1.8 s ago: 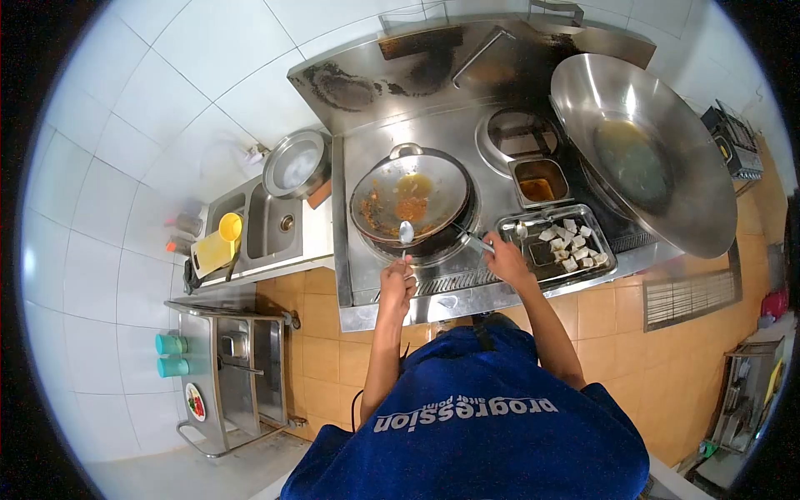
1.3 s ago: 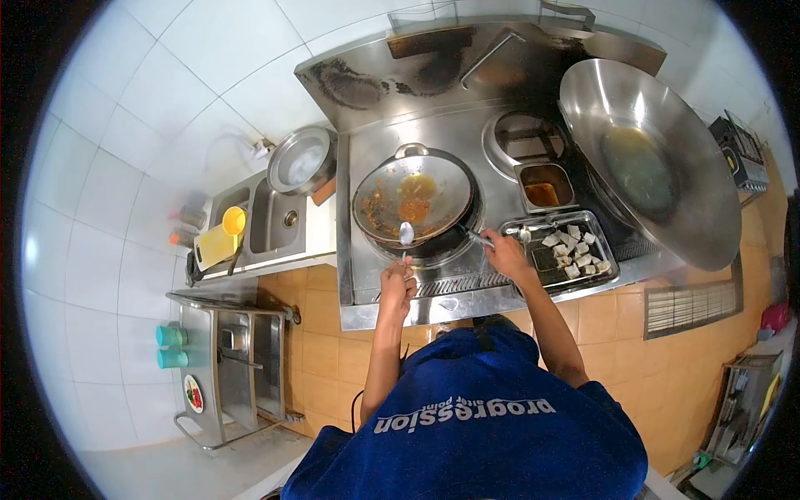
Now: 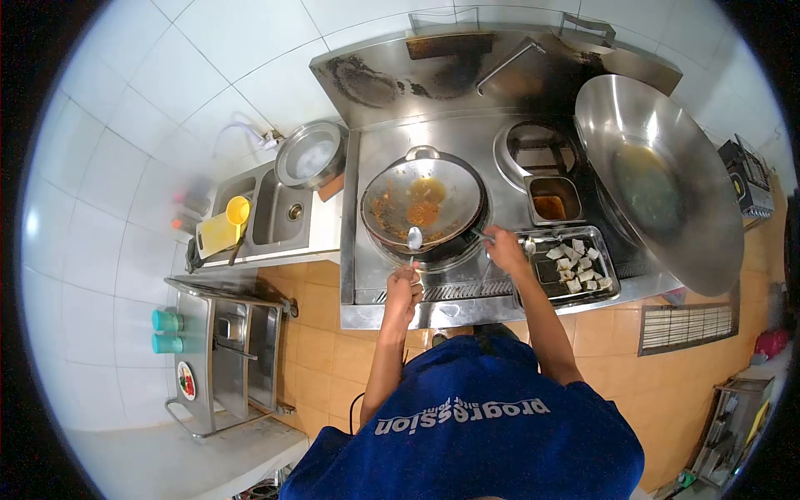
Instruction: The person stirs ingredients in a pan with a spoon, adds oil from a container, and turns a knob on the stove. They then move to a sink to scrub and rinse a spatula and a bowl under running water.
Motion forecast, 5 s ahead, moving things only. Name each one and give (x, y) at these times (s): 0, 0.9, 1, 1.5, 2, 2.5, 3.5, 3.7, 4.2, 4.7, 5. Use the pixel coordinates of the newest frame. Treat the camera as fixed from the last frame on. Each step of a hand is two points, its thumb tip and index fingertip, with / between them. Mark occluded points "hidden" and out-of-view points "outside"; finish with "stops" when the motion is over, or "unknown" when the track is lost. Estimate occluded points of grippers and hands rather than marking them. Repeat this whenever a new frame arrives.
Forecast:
long silver gas lighter: (481, 235) (478, 235) (506, 255) (516, 262) (512, 262) (492, 281) (493, 261) (492, 277) (482, 310) (446, 286) (457, 276)
right hand: (487, 237)/(487, 228) (485, 241)/(486, 234) (508, 259)/(510, 253) (524, 278)/(531, 273) (513, 279)/(514, 277) (499, 300)/(497, 292) (496, 273)/(493, 273) (484, 289)/(483, 290) (490, 323)/(494, 318) (462, 290)/(465, 284) (482, 274)/(490, 273)

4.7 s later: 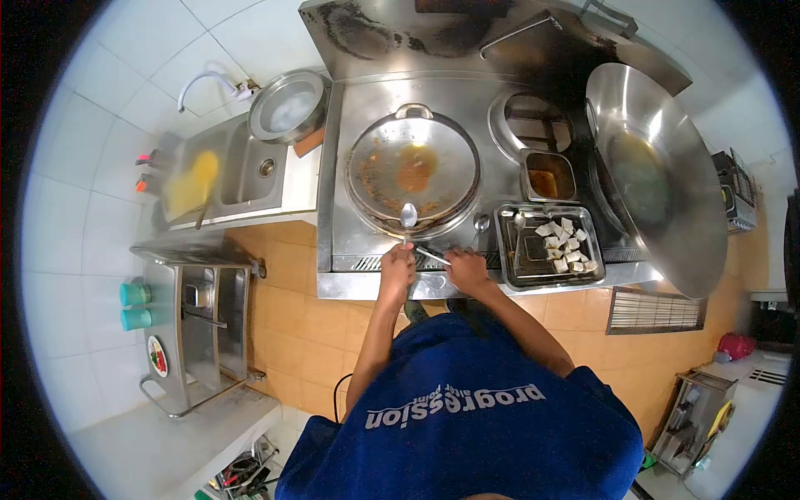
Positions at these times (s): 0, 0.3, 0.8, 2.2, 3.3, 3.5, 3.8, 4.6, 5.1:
metal spoon: (481, 229) (481, 229) (481, 229) (487, 227) (427, 102) stops
long silver gas lighter: (432, 256) (443, 245) (442, 238) stops
right hand: (450, 262)/(452, 255) (469, 246)/(477, 245) (469, 241)/(477, 239) (500, 238)/(504, 236) (443, 97)/(436, 98) stops

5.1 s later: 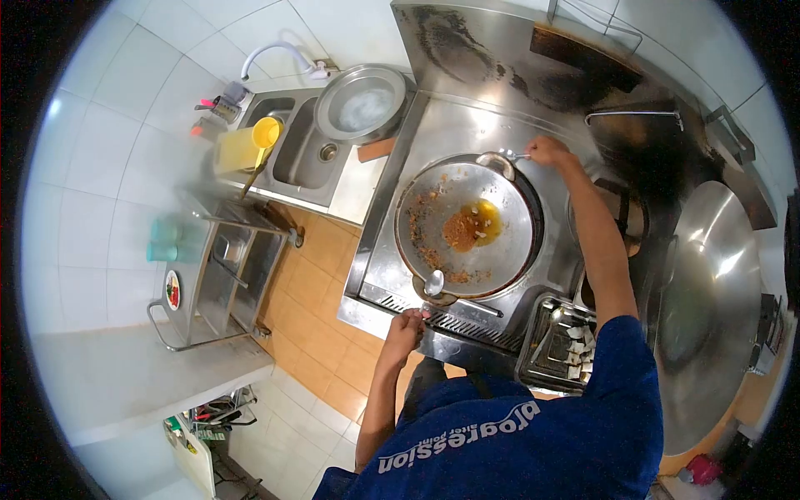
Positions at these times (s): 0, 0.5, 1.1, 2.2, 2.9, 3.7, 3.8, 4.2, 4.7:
metal spoon: (514, 156) (516, 157) (516, 156) (516, 157) (508, 151) (509, 150) (510, 146) (548, 174) (542, 203)
right hand: (531, 152)/(529, 153) (530, 154)/(528, 156) (528, 154)/(530, 155) (531, 154)/(530, 153) (522, 140)/(525, 142) (525, 141)/(521, 140) (527, 141)/(524, 139) (567, 166)/(568, 164) (558, 200)/(555, 197)

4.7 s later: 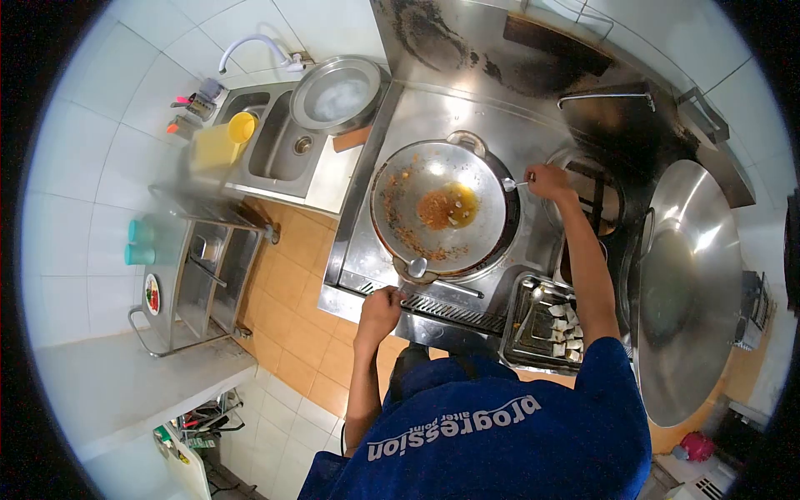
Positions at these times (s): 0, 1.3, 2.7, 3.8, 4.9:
metal spoon: (516, 184) (511, 135) (489, 114) (495, 132) (462, 138)
right hand: (533, 180)/(529, 178) (533, 136)/(529, 132) (499, 130)/(495, 128) (510, 126)/(511, 126) (478, 125)/(469, 128)

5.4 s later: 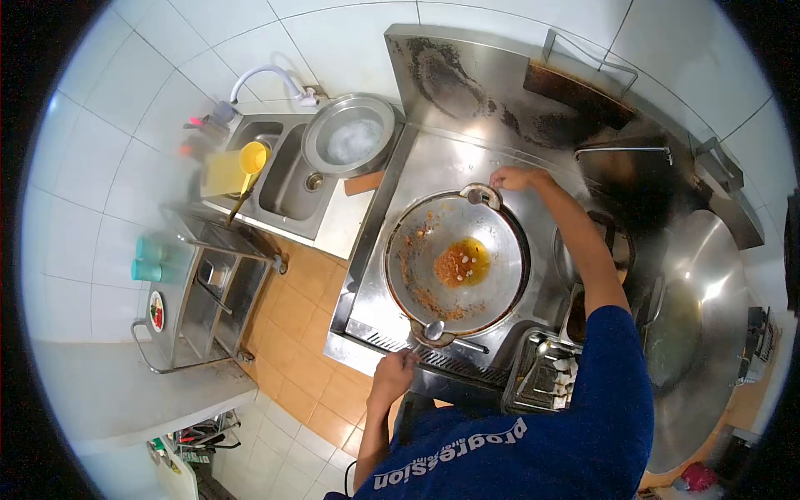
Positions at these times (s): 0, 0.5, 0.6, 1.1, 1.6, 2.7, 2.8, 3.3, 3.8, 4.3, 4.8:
metal spoon: (428, 336) (417, 327) (415, 325) (401, 309) (390, 287) (387, 238) (388, 238) (380, 233) (355, 231) (354, 245) (378, 241)
metal spoon: (482, 191) (501, 195) (504, 197) (520, 208) (534, 229) (542, 278) (541, 277) (537, 282) (542, 282) (561, 278) (547, 288)
left hand: (411, 353)/(415, 355) (400, 341)/(402, 345) (396, 337)/(398, 341) (380, 315)/(380, 319) (365, 287)/(364, 291) (362, 226)/(368, 233) (361, 225)/(368, 233) (360, 222)/(358, 224) (333, 229)/(335, 232) (340, 258)/(346, 261) (355, 244)/(355, 250)
right hand: (496, 182)/(492, 184) (510, 191)/(509, 189) (518, 190)/(516, 192) (537, 204)/(532, 201) (557, 227)/(551, 225) (552, 286)/(553, 282) (552, 286)/(554, 282) (553, 293)/(552, 288) (560, 293)/(560, 286) (552, 298)/(554, 292) (562, 300)/(559, 299)

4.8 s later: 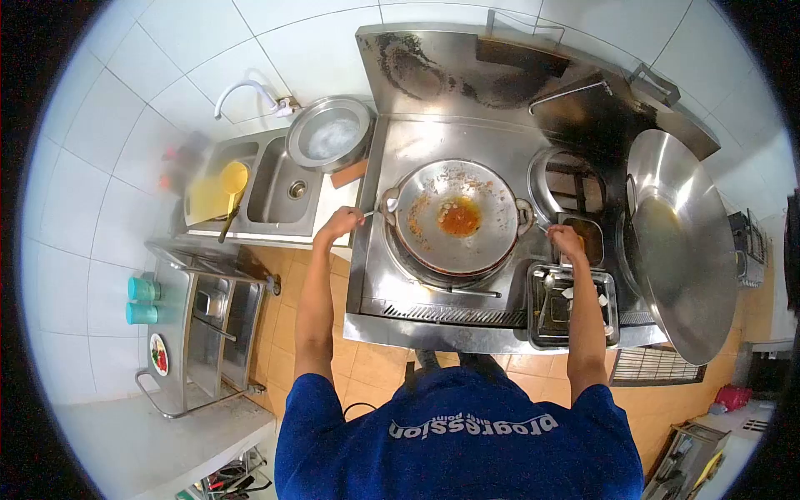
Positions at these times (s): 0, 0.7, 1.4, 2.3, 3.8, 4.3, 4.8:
metal spoon: (379, 210) (387, 209) (384, 209) (438, 334) (413, 311) (421, 315) (407, 310)
metal spoon: (536, 224) (528, 219) (533, 225) (476, 320) (428, 311) (433, 311) (410, 307)
left hand: (358, 216)/(359, 224) (368, 215)/(369, 223) (365, 217)/(367, 226) (418, 349)/(424, 353) (411, 330)/(410, 318) (418, 328)/(415, 315) (408, 326)/(404, 312)
right hand: (552, 229)/(549, 231) (544, 224)/(543, 228) (549, 229)/(545, 228) (478, 335)/(474, 339) (444, 338)/(441, 337) (445, 347)/(444, 343) (443, 344)/(445, 343)

